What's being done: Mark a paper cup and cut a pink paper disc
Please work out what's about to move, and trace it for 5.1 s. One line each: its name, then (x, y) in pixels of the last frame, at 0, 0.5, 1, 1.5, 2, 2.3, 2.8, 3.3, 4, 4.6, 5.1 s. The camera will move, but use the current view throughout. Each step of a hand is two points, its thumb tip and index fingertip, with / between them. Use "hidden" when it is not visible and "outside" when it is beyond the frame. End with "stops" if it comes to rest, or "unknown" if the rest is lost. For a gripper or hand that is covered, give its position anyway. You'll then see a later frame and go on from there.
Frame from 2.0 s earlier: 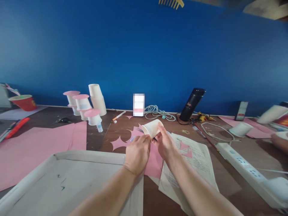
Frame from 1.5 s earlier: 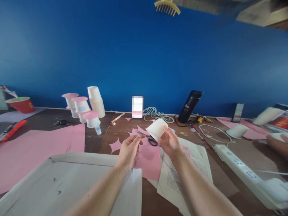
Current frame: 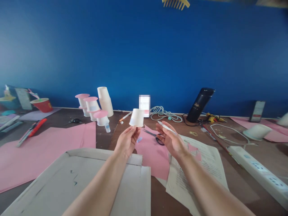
white paper cup: (137, 118) (119, 119) (118, 121) (113, 111) (106, 117) (101, 121) (95, 126) (111, 126) (131, 125) (128, 125) (129, 125)
left hand: (136, 127)/(137, 127) (120, 126)/(118, 125) (119, 127)/(116, 126) (112, 121)/(112, 121) unknown
right hand: (164, 128)/(164, 122) (162, 129)/(160, 124) (162, 130)/(160, 124) (161, 131)/(159, 125) (161, 130)/(159, 125) (161, 130)/(159, 125) (161, 130)/(159, 125) (167, 126)/(166, 123) (162, 131)/(160, 128) (162, 138)/(160, 132) (161, 140)/(159, 134)

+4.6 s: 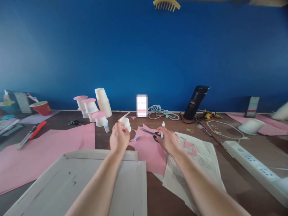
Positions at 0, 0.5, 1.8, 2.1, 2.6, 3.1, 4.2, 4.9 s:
white pen: (162, 130) (161, 130) (167, 125) (159, 129) (158, 131) (162, 129) (155, 131) (155, 132)
black-handled scissors: (153, 134) (152, 133) hidden (169, 131) stops
small pink paper scrap: hidden (145, 129) (141, 130) (138, 117) (134, 120) stops
small pale blue pen cap: (137, 138) (138, 139) (113, 135) stops
left hand: (127, 130)/(125, 126) (138, 139)/(138, 138) (133, 138)/(134, 139) (132, 129)/(132, 131) (129, 122)/(130, 119) (133, 146)/(132, 144) (129, 126)/(116, 115) (130, 129)/(124, 121)
right hand: (159, 136)/(157, 130) (158, 137)/(156, 132) (163, 130)/(161, 125) (156, 136)/(155, 132) (155, 138)/(154, 133) (158, 135)/(157, 131) (152, 138)/(150, 133) (152, 139)/(150, 134)

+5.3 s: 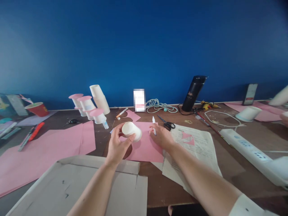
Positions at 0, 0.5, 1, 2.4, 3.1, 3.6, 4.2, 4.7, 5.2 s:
white paper cup: (132, 131) (123, 128) (118, 127) (113, 125) (118, 126) (127, 133) (128, 137) (125, 131) (131, 141)
white pen: (154, 125) (163, 123) (162, 124) (157, 131) (157, 131) (156, 130) (155, 129) (159, 122) (152, 128)
pink paper sheet with round cutouts: (144, 143) (142, 142) (141, 142) (138, 143) (132, 144) (135, 145) (133, 141) stops
left hand: (133, 134)/(126, 124) (125, 128)/(117, 123) (120, 126)/(112, 122) (115, 123)/(105, 120) (119, 126)/(111, 121) (130, 133)/(125, 125) (131, 136)/(126, 130) (129, 134)/(123, 125) (133, 143)/(129, 133)
right hand: (152, 131)/(150, 127) (159, 128)/(160, 129) (158, 128)/(158, 128) (153, 131)/(154, 132) (149, 132)/(152, 134) (151, 132)/(151, 133) (153, 134)/(152, 134) (155, 128)/(152, 125) (149, 130)/(145, 127)

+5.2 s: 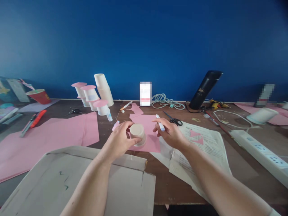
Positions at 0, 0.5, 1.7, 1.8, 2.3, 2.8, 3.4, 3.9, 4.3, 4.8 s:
white pen: (160, 123) (159, 123) (159, 124) (159, 124) (162, 125) (156, 140) (148, 146) (147, 146) (148, 146) (154, 142)
left hand: (140, 137)/(135, 126) (142, 139)/(137, 128) (144, 139)/(138, 128) (144, 139)/(137, 127) (142, 140)/(138, 128) (142, 140)/(144, 127) stops
right hand: (157, 125)/(152, 122) (156, 126)/(151, 122) (156, 127)/(151, 124) (156, 127)/(151, 125) (158, 124)/(153, 125) (150, 145)/(150, 145) (144, 152)/(141, 150) (145, 150)/(141, 150) (145, 149)/(141, 150) (150, 146)/(148, 146)

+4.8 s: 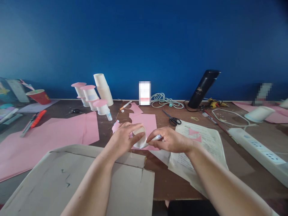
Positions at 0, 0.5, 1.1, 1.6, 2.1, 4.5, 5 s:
white pen: (153, 140) (156, 136) (157, 132) (157, 128) (156, 126) (138, 118) (137, 118)
right hand: (150, 144)/(147, 144) (152, 138)/(152, 140) (155, 131)/(157, 132) (155, 126)/(159, 129) (154, 124)/(157, 127) (132, 125)/(140, 123) (132, 122)/(138, 122)

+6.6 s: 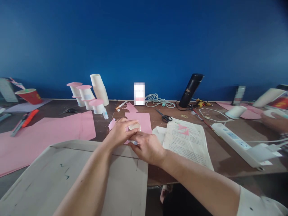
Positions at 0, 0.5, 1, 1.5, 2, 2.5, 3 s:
white paper cup: (134, 130) (135, 132) (135, 132) (135, 132) (133, 122) hidden hidden
white pen: (134, 142) (140, 145) (148, 143) (158, 118) (155, 122) (158, 123) (155, 122)
left hand: (139, 128)/(138, 122) (139, 128)/(139, 122) (139, 128)/(138, 122) (139, 128)/(138, 122) (132, 120)/(129, 113) unknown
right hand: (130, 143)/(129, 140) (136, 147)/(133, 144) (148, 145)/(143, 142) (158, 120)/(155, 117) (155, 126)/(151, 121) (156, 125)/(153, 120) (153, 127)/(149, 120)

